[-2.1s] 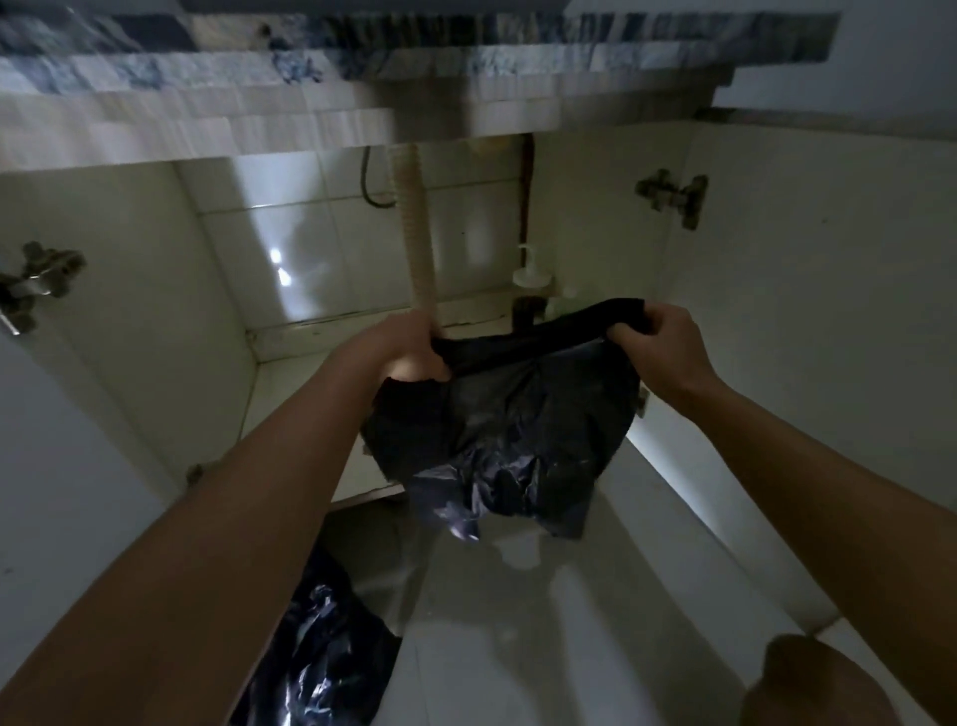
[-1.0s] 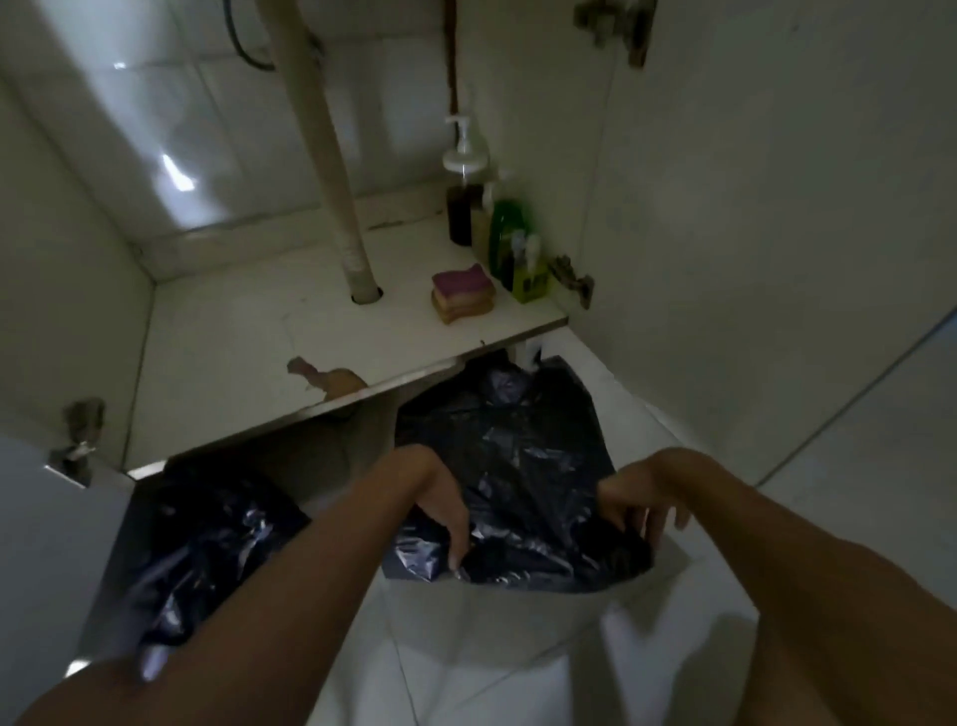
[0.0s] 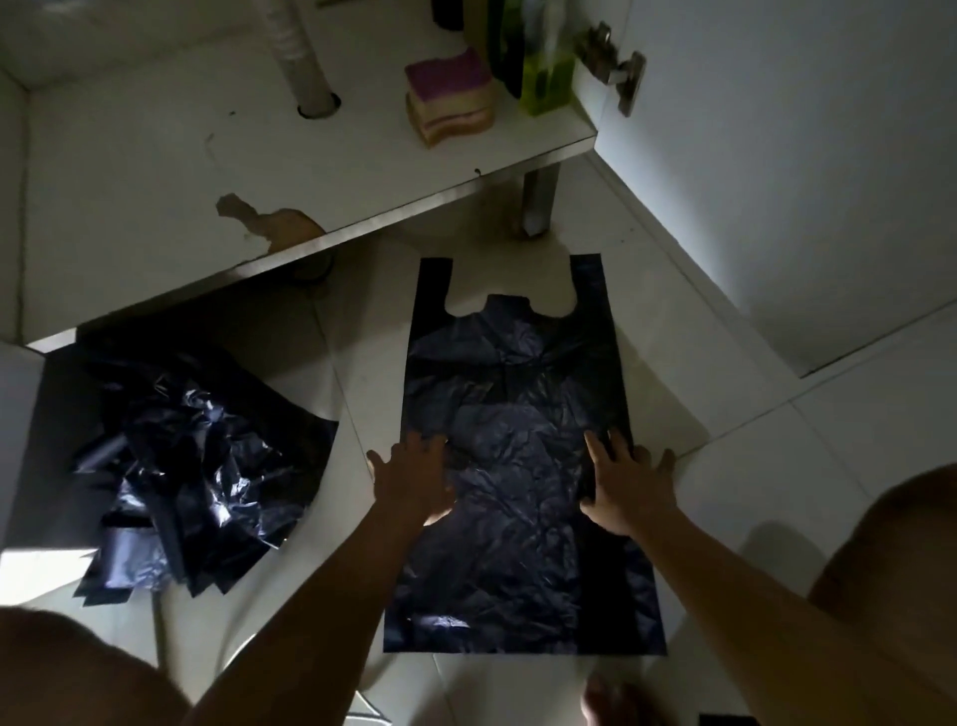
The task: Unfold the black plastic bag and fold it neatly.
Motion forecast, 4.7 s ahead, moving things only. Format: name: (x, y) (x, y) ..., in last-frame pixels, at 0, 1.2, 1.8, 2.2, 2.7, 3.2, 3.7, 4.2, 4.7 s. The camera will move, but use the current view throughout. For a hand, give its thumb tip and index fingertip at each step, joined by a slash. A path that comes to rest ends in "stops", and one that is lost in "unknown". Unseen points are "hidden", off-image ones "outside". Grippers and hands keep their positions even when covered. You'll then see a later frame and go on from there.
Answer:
black plastic bag: (519, 479) (498, 433) stops
black plastic bag: hidden (195, 459) (146, 472) (150, 488) (161, 482) outside outside (41, 120) (451, 3)
bunch of crumpled black plastic bags: (209, 472) (132, 490) (120, 544) (127, 581) (134, 558) (176, 536) (180, 482) stops
left hand: (455, 487)/(438, 434) (173, 437)/(103, 442) (52, 424)/(78, 445) (70, 435)/(40, 423) (137, 451)/(127, 478) outside outside outside/(113, 35) outside
right hand: (575, 498)/(593, 433) (288, 465)/(292, 414) (228, 447)/(250, 441) (227, 477)/(235, 479) (226, 458)/(244, 446) (234, 482)/(225, 467) (282, 481)/(309, 459) (254, 17)/(253, 5) outside

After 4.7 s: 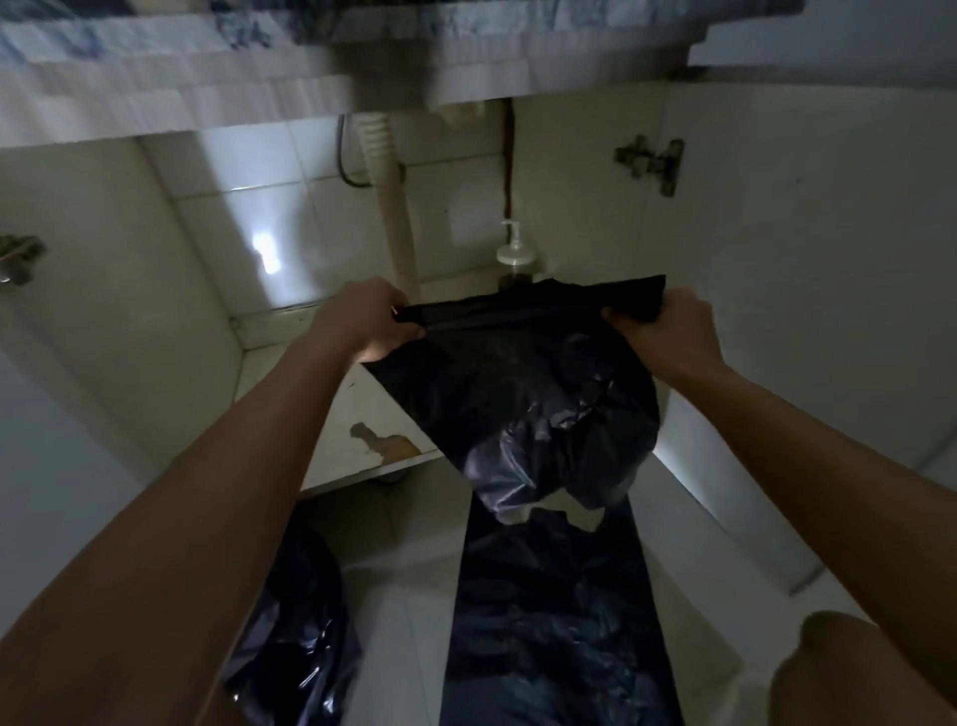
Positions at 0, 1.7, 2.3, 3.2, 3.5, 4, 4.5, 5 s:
black plastic bag: (531, 389) (555, 625) (564, 692) (557, 678) (540, 662) stops
right hand: (607, 305)/(621, 322) (680, 709)/(681, 707) (647, 665)/(644, 649) (598, 654)/(620, 604) (600, 657)/(620, 603) (596, 694)/(600, 632) (573, 703)/(569, 649) (423, 650)/(429, 631)

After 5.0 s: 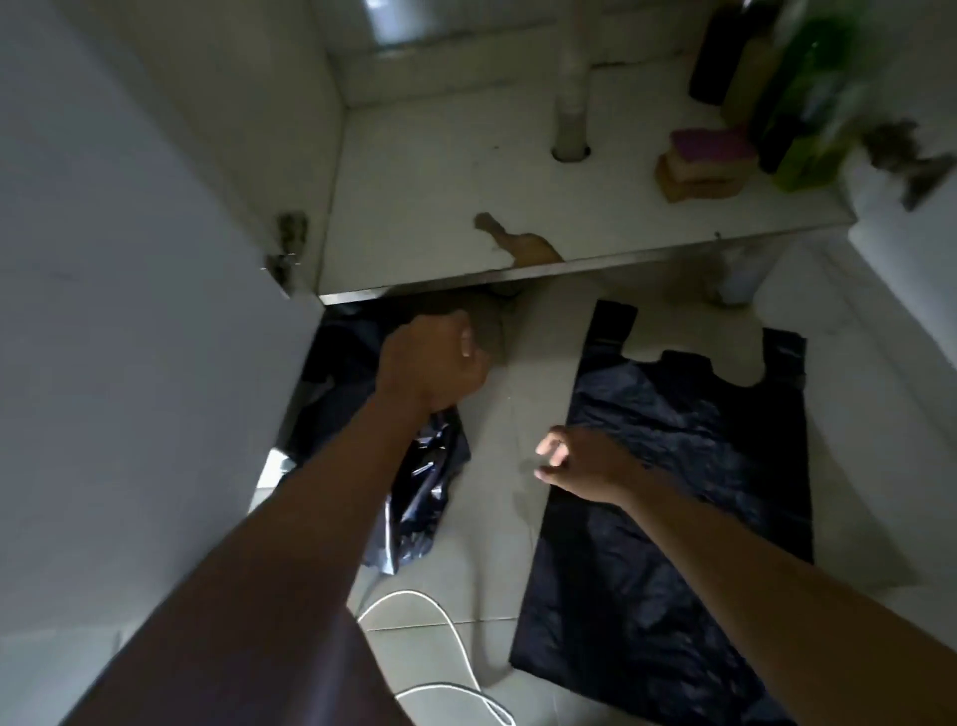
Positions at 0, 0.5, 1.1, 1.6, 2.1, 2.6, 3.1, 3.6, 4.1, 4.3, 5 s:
black plastic bag: hidden (400, 422) (397, 424) (387, 348) (396, 361) (405, 361) (383, 380) (372, 370) (363, 353) (362, 333) (493, 263)
bunch of crumpled black plastic bags: (396, 449) (380, 484) (384, 500) (364, 435) (356, 459) (370, 462) (390, 456) (376, 459) (411, 470) (383, 499) (440, 450)
left hand: (478, 351)/(459, 350) (402, 404)/(393, 397) (393, 344)/(395, 348) (343, 264)/(340, 272) (342, 273)/(350, 271) (337, 284)/(341, 276) (373, 334)/(368, 369) (342, 308)/(340, 337) (299, 252)/(307, 281) (309, 222)/(317, 245) (515, 108)/(512, 130)
right hand: (537, 474)/(542, 457) (429, 435)/(437, 431) (433, 441)/(450, 440) (409, 471)/(424, 455) (399, 469)/(421, 460) (427, 400)/(437, 401) (395, 341)/(401, 352) (378, 343)/(400, 338) (434, 380)/(472, 360) (370, 434)/(364, 440) (596, 220)/(582, 179)

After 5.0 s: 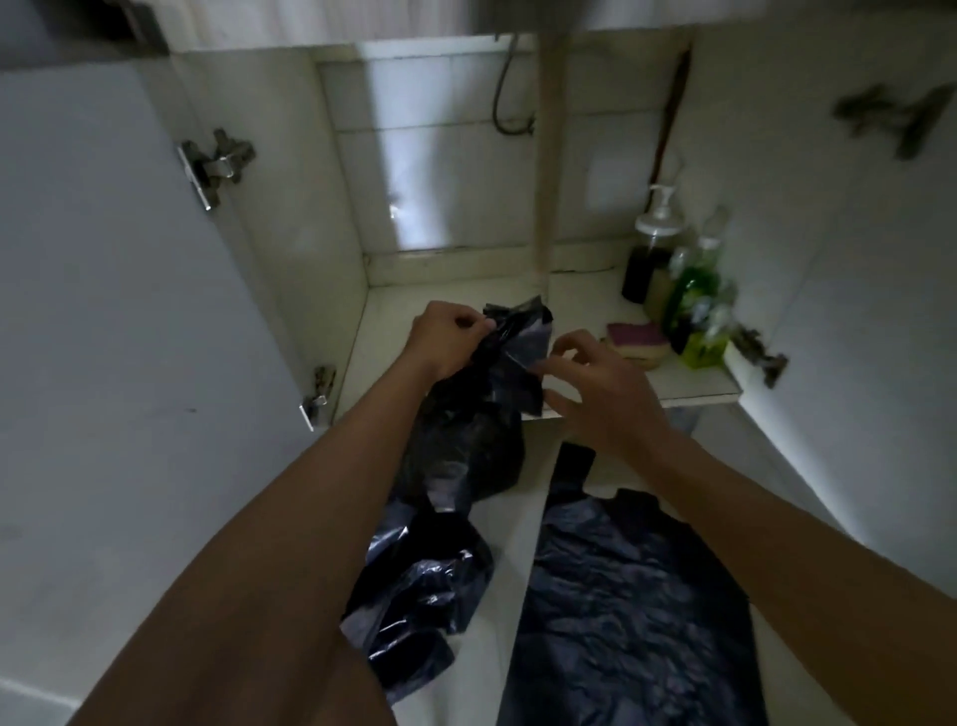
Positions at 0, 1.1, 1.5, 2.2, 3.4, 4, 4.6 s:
black plastic bag: (478, 412) (657, 355) (682, 394) (796, 382) (653, 640) (646, 670) (636, 634)
left hand: (496, 320)/(493, 331) (599, 290)/(601, 281) (545, 316)/(543, 304) (631, 380)/(610, 380) (587, 725)/(569, 700) (597, 571)/(581, 526) (602, 530)/(572, 490)
right hand: (546, 388)/(536, 363) (767, 274)/(784, 259) (783, 321)/(786, 318) (932, 375)/(901, 373) outside (705, 603)/(728, 573) (691, 581)/(716, 552)

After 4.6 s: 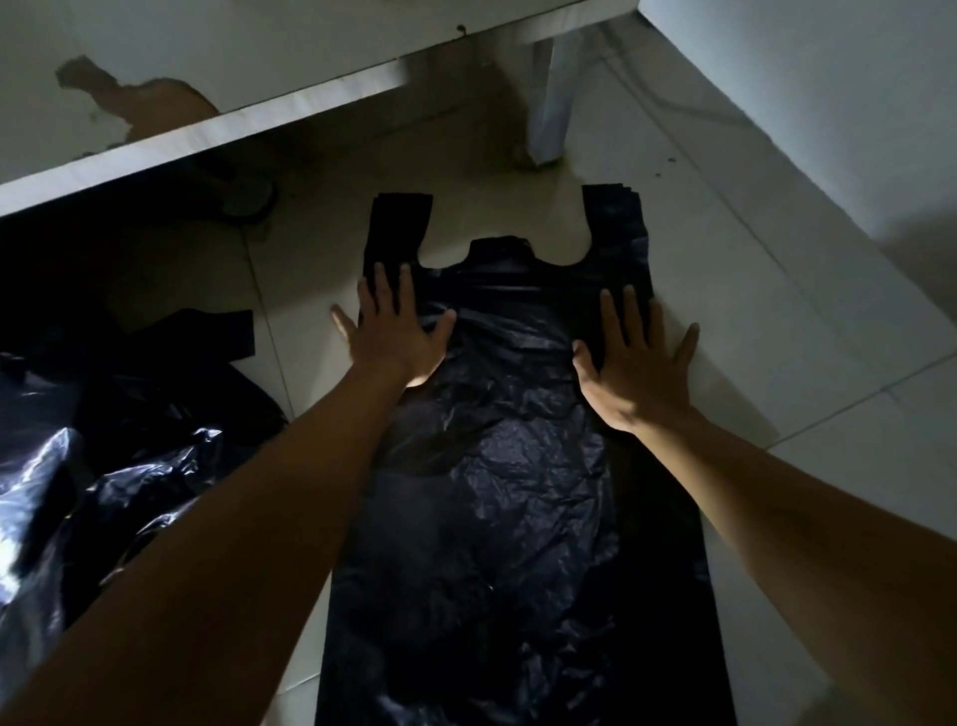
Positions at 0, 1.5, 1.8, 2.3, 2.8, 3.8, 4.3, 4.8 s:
black plastic bag: hidden (126, 511) (141, 499) outside outside hidden hidden hidden
left hand: (451, 313)/(399, 267) (141, 436)/(64, 419) (106, 454)/(94, 433) outside outside unknown
right hand: (579, 343)/(611, 294) (295, 438)/(296, 381) (220, 478)/(231, 427) (63, 508)/(136, 430) (117, 324)/(109, 289) unknown

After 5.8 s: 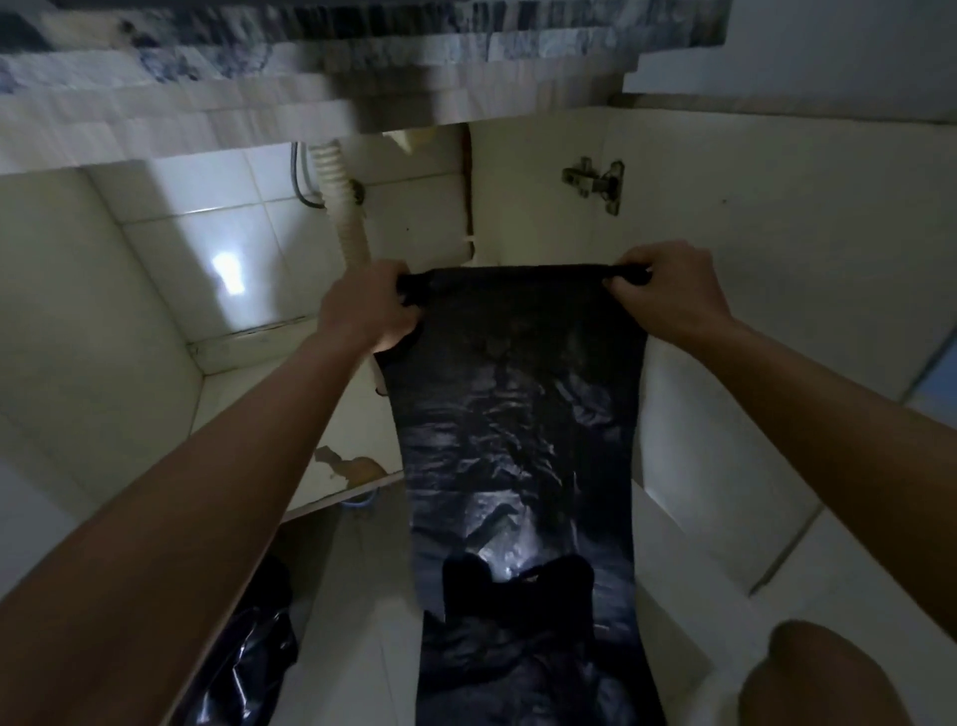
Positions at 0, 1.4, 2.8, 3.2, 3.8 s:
black plastic bag: (516, 419) (530, 645) (537, 718) (533, 691) (534, 689)
left hand: (420, 308)/(409, 286) outside/(451, 719) (472, 600)/(455, 587) (471, 519)/(421, 503) (448, 491)/(434, 479)
right hand: (610, 276)/(605, 270) outside (562, 603)/(575, 565) stops

